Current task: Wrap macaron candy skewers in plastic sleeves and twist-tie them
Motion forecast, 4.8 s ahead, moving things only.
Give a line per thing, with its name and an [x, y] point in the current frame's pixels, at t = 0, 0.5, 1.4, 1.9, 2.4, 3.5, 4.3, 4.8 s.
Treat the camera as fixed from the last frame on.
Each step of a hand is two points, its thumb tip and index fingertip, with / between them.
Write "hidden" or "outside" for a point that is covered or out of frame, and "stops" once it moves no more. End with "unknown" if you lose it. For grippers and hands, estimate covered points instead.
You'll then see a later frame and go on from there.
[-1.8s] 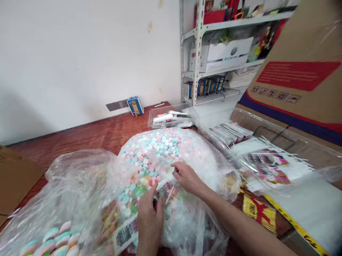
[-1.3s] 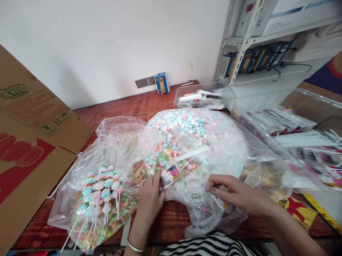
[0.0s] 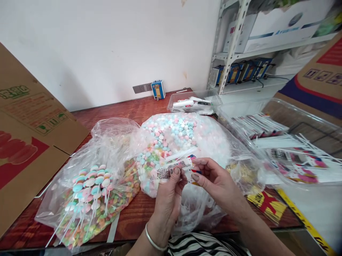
printed clear plastic sleeve: [176, 173] [180, 184] [171, 184] [163, 180] [165, 181] [164, 182] [165, 183] [160, 186]
left hand: [179, 169]/[177, 165] [179, 178]/[176, 186] [169, 177]/[168, 179] [157, 175]/[158, 176] [163, 177]/[163, 173] [161, 177]/[160, 175] [164, 180]/[164, 178] [158, 184]/[157, 183]
right hand: [193, 175]/[191, 164] [193, 180]/[198, 192] [180, 182]/[192, 195] [176, 190]/[173, 182] [179, 179]/[180, 186] [177, 190]/[173, 185] [177, 195]/[171, 187] [177, 199]/[171, 186]

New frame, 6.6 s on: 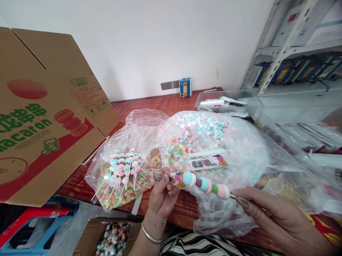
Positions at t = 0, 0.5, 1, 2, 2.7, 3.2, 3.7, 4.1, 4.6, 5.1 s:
printed clear plastic sleeve: [167, 177] [172, 178] [175, 170] [182, 163] [185, 157] [187, 157] [184, 159] [194, 158] [193, 156] [188, 160]
macaron candy skewer: [206, 186] [209, 187] [199, 187] [200, 181] [201, 177] [202, 172] [197, 176] [203, 171] [200, 167] [196, 169]
left hand: [167, 175]/[166, 173] [180, 178]/[177, 175] [182, 162]/[181, 161] [189, 157]/[191, 158] [191, 155]/[196, 157] [194, 157]/[201, 162] [183, 150]/[189, 154] [204, 158]/[205, 159] [203, 157]/[205, 162] [195, 151]/[195, 154]
right hand: [242, 202]/[231, 197] [248, 208]/[239, 205] [223, 205]/[224, 222] [219, 197]/[216, 212] [216, 192]/[211, 204] [216, 191]/[212, 196] [208, 198]/[208, 209] [211, 191]/[208, 200] [212, 196]/[213, 208] [214, 198]/[208, 204]

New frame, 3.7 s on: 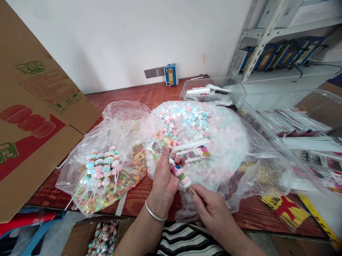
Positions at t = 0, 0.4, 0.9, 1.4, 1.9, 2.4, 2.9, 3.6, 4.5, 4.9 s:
printed clear plastic sleeve: [166, 155] [175, 154] [174, 152] [169, 157] [169, 158] [170, 155] [169, 153] [174, 155] stops
macaron candy skewer: [178, 172] [183, 167] [181, 162] [177, 165] [175, 165] [178, 162] [175, 160] [177, 160] stops
left hand: [165, 145]/[170, 150] [185, 153]/[186, 154] [184, 152]/[187, 156] [176, 146]/[177, 149] [163, 142]/[166, 140] [176, 145]/[178, 147] [172, 148]/[178, 144] [166, 146]/[177, 145] [171, 143]/[176, 149] [178, 150]/[180, 144]
right hand: [190, 193]/[190, 204] [193, 186]/[190, 194] [194, 190]/[195, 202] [195, 192]/[191, 197] [198, 193]/[192, 191] [194, 186]/[192, 198] [196, 186]/[194, 196] [195, 189]/[193, 196] [195, 186]/[193, 188] [195, 183]/[191, 192]

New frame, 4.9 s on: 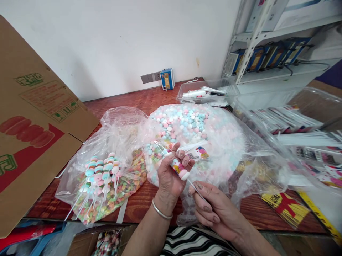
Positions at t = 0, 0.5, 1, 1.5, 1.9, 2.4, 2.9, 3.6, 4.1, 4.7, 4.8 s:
printed clear plastic sleeve: [172, 159] [180, 162] [181, 160] [176, 157] [186, 151] [182, 152] [183, 154] [178, 158] [183, 159] [239, 198] [233, 178]
macaron candy skewer: [176, 164] [182, 166] [184, 166] [179, 162] [187, 154] [184, 155] [184, 156] [179, 159] [184, 160] [240, 202] [234, 181]
left hand: [175, 153]/[178, 147] [177, 149]/[183, 155] [183, 151]/[186, 150] [182, 149]/[184, 145] [193, 163]/[200, 168] [188, 166]/[194, 166] [194, 171]/[195, 173] [193, 177]/[194, 171] [192, 175]/[192, 171] [250, 223]/[251, 224] [242, 203]/[240, 200]
right hand: [194, 185]/[191, 194] [195, 188]/[195, 195] [195, 178]/[191, 187] [194, 184]/[194, 195] [199, 178]/[196, 185] [198, 178]/[198, 189] [196, 175]/[193, 184] [194, 177]/[195, 186] [192, 178]/[191, 188] [255, 193]/[243, 192] [247, 180]/[235, 176]

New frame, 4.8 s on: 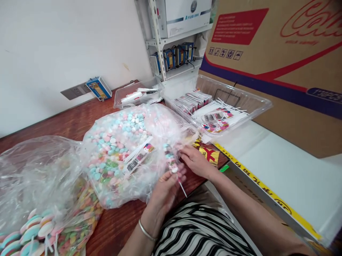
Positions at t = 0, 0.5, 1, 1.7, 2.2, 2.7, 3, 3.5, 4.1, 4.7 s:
printed clear plastic sleeve: [171, 159] [155, 152] [156, 153] [157, 154] [159, 155] [166, 155] [165, 154] [155, 151] stops
macaron candy skewer: [172, 161] [156, 154] [157, 155] [158, 156] [159, 157] [165, 156] [164, 155] [155, 153] stops
gold twist tie: hidden [182, 161] [184, 164] [181, 176] [177, 176] [156, 167] [157, 168] [154, 168] [149, 167] [150, 167]
left hand: [180, 175]/[180, 172] [166, 163]/[167, 161] [167, 164]/[168, 162] [167, 165]/[167, 161] [164, 168]/[167, 172] [155, 172]/[160, 169] [152, 172]/[157, 168] [153, 166]/[156, 168] [146, 169]/[152, 169] [146, 170]/[151, 167]
right hand: [183, 154]/[177, 155] [187, 162]/[186, 165] [189, 165]/[190, 170] [188, 181]/[184, 183] [185, 177]/[185, 182] [160, 170]/[163, 177] [159, 169]/[161, 175] [159, 164]/[158, 164] [153, 168]/[151, 169] [149, 168]/[154, 172]

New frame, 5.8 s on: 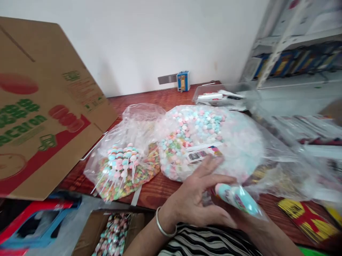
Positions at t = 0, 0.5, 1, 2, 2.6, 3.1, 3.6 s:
printed clear plastic sleeve: [204, 154] [204, 154] [200, 155] [212, 159] [199, 164] [189, 168] [188, 165]

